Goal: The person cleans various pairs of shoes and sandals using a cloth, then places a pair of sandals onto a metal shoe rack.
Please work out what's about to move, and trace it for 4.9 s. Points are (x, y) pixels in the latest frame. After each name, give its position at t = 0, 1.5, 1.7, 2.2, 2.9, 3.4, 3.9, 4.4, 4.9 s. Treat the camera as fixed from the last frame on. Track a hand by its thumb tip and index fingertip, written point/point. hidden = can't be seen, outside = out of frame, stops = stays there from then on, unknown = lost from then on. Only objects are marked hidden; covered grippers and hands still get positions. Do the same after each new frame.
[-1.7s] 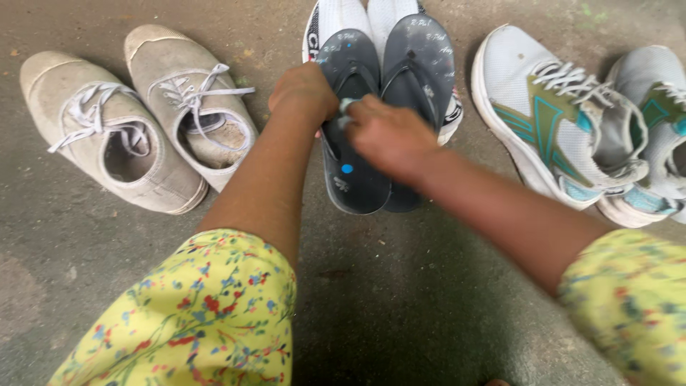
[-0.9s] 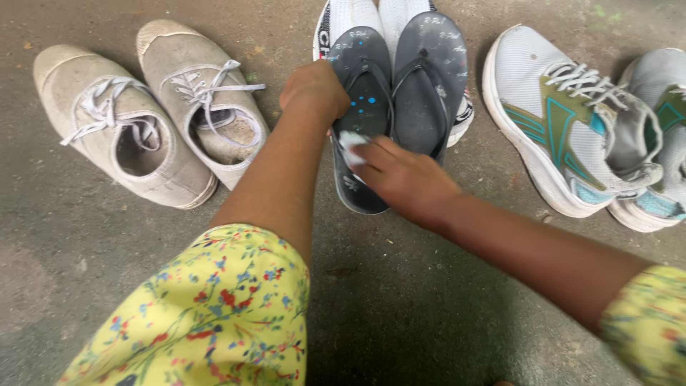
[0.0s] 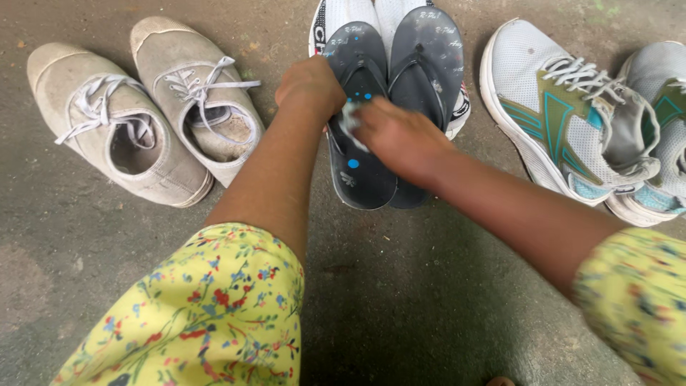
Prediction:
crumpled white cloth: (352, 120) (352, 91) (357, 99) (355, 96) (353, 93) (357, 120) (358, 163) (354, 155) (344, 134)
dark flip-flop with blue dots: (359, 113) (355, 123) (355, 124) (353, 130) (353, 126) (358, 115) (359, 120) (359, 117) (356, 113)
right hand: (365, 141)/(354, 130) (356, 108)/(355, 104) (363, 122)/(363, 113) (356, 113)/(355, 110) (358, 118)/(354, 110) (376, 155)/(366, 142) (394, 187)/(365, 173) (377, 181)/(361, 167) (359, 163)/(351, 149)

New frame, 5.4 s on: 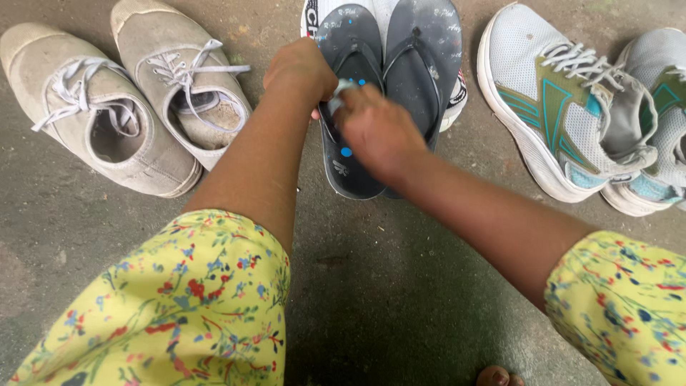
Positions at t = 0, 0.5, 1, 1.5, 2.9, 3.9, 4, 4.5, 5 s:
crumpled white cloth: (341, 94) (345, 88) (369, 134) (356, 38) (485, 50) outside outside outside (456, 54)
dark flip-flop with blue dots: (350, 86) (342, 115) (354, 93) (350, 87) (350, 97) (329, 85) stops
dark grey flip-flop: (418, 91) (418, 91) (418, 91) (418, 91) (418, 91) (418, 91) (418, 91) (418, 91) (473, 145)
left hand: (325, 90)/(317, 86) (321, 87)/(315, 80) (326, 92)/(317, 80) (374, 106)/(322, 75) (357, 93)/(308, 52) (408, 38)/outside (408, 43)/outside (415, 33)/outside (460, 163)/(442, 126)
right hand: (355, 129)/(349, 121) (362, 121)/(356, 111) (399, 156)/(362, 151) (374, 57)/(355, 41) (496, 64)/(490, 34) outside outside outside (474, 61)/(464, 41)

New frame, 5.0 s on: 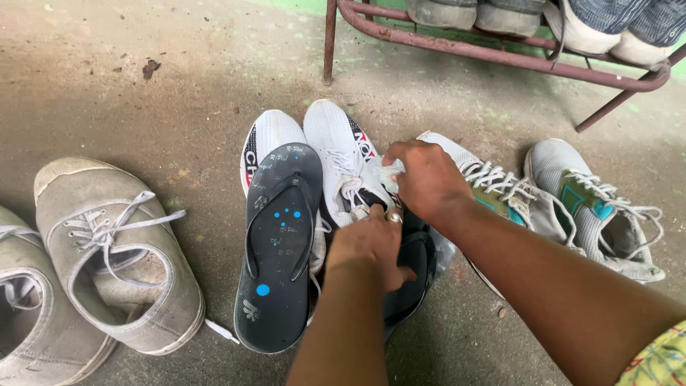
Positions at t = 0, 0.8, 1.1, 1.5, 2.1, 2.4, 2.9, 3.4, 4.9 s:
crumpled white cloth: (385, 175) (362, 168) (379, 178) (351, 168) (348, 211) (339, 320) (341, 323) (340, 297) (352, 243)
dark grey flip-flop: (415, 261) (366, 227) stops
left hand: (409, 269)/(386, 234) (344, 207)/(334, 192) (343, 202)/(334, 182) (341, 203)/(335, 194) (330, 209)/(326, 206) (335, 213)/(329, 210) (341, 221)/(328, 216) (342, 216)/(330, 210) (341, 219)/(332, 216)
right hand: (401, 179)/(389, 164) (379, 184)/(360, 164) (382, 189)/(378, 172) (368, 191)/(354, 170) (367, 241)/(352, 227) (372, 340)/(348, 330) (360, 343)/(339, 320) (362, 301)/(341, 286) (380, 272)/(361, 254)

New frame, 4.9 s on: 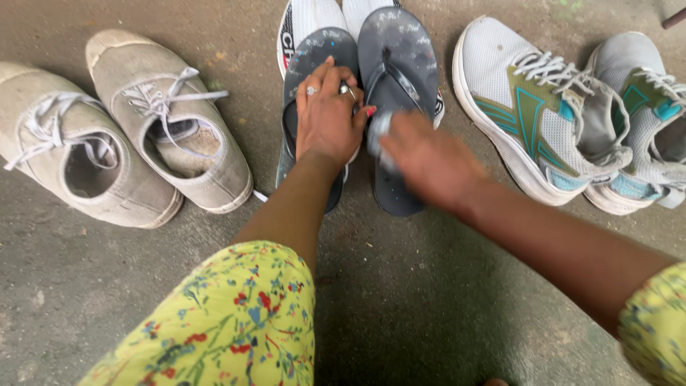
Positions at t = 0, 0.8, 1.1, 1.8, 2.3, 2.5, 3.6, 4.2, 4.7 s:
crumpled white cloth: (381, 137) (381, 123) (381, 118) (384, 97) (383, 125) (380, 134) (387, 94) (386, 75) hidden
dark grey flip-flop: (398, 105) (398, 105) (398, 105) (381, 144) (404, 92) (402, 85) (376, 148) stops
left hand: (370, 113)/(361, 111) (366, 102)/(359, 93) (369, 107)/(362, 102) (369, 69)/(361, 58) (370, 60)/(360, 60) (371, 64)/(365, 54) (359, 85)/(369, 56) (361, 88)/(372, 61) (361, 84)/(370, 67)
right hand: (406, 167)/(388, 150) (390, 122)/(388, 98) (386, 120)/(388, 108) (399, 114)/(383, 102) (390, 155)/(381, 140) (399, 156)/(385, 142) (390, 126)/(390, 119) (388, 105)/(385, 92) (384, 90)/(381, 82)

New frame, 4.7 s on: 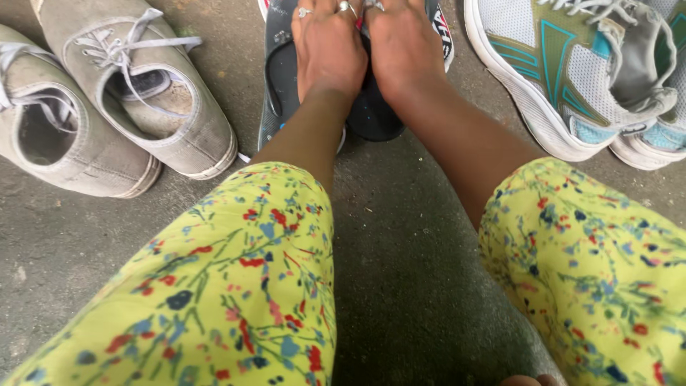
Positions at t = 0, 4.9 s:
left hand: (352, 26)/(361, 5) (347, 27)/(349, 16)

